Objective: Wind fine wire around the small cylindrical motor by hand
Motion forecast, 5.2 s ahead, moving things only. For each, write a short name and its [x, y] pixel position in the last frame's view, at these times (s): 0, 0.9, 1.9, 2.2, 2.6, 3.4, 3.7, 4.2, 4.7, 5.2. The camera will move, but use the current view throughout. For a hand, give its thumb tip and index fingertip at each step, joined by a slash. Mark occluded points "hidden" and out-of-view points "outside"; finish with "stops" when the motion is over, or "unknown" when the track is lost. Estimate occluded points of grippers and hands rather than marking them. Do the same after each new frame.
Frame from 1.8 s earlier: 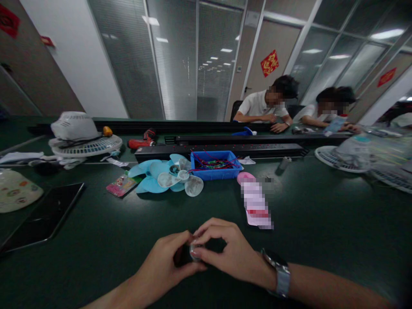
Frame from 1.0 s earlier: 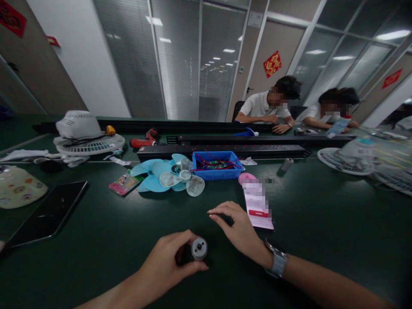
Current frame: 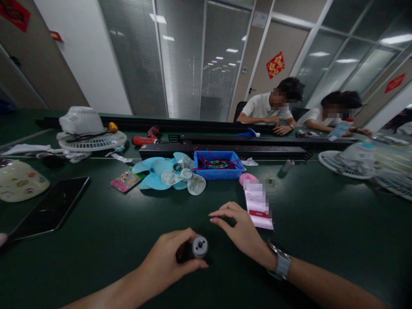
left hand: [205, 267]/[199, 250] [204, 263]/[194, 254] stops
right hand: [212, 221]/[209, 217] [199, 249]/[195, 247] [199, 249]/[196, 244] [197, 248]/[193, 244] [193, 250]/[202, 248] [199, 249]/[194, 243] [197, 248]/[196, 245] [196, 248]/[200, 244] [198, 249]/[193, 242] [193, 250]/[199, 247]

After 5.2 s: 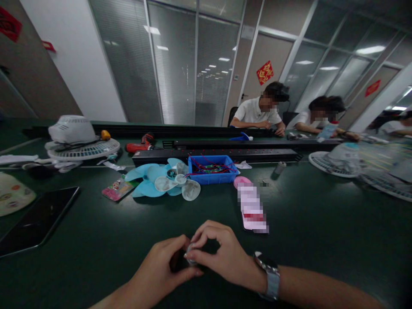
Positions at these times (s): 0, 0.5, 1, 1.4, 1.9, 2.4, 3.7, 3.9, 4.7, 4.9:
left hand: [198, 270]/[187, 264] [199, 270]/[187, 264] [198, 270]/[186, 264] [198, 270]/[186, 263] [199, 272]/[187, 264] [193, 266]/[197, 257] stops

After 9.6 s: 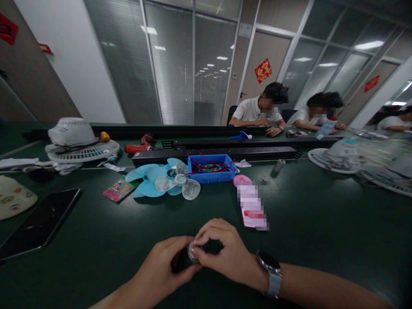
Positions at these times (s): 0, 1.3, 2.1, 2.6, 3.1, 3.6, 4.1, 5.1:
left hand: [194, 264]/[198, 250] [193, 266]/[198, 255] [193, 264]/[197, 255] [197, 264]/[198, 261] [195, 264]/[200, 255] [194, 265]/[196, 259] [195, 264]/[195, 261] [194, 263]/[197, 258]
right hand: [193, 253]/[198, 249] [196, 252]/[193, 251] [194, 252]/[195, 253] [193, 252]/[197, 250] [193, 251]/[190, 245] [192, 251]/[194, 250] [190, 253]/[197, 248] [193, 252]/[188, 249]

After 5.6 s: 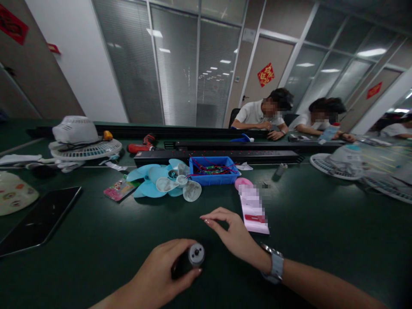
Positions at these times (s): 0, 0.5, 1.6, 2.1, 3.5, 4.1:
left hand: [194, 269]/[201, 248] [194, 268]/[201, 248] [193, 269]/[201, 256] stops
right hand: [206, 221]/[200, 219] [218, 225]/[204, 220] [196, 256]/[190, 254] [197, 258]/[191, 256] [195, 257]/[195, 255] [193, 258]/[194, 253]

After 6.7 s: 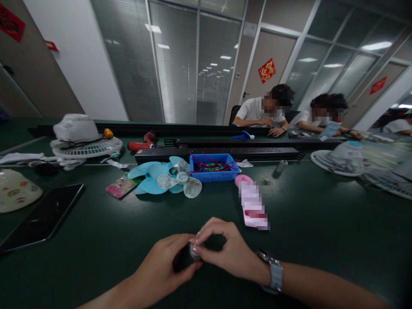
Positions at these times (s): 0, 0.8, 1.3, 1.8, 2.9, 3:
right hand: [195, 250]/[194, 246] [192, 251]/[205, 250] [197, 251]/[202, 253] [195, 256]/[200, 262] [189, 254]/[199, 258] [188, 254]/[199, 258]

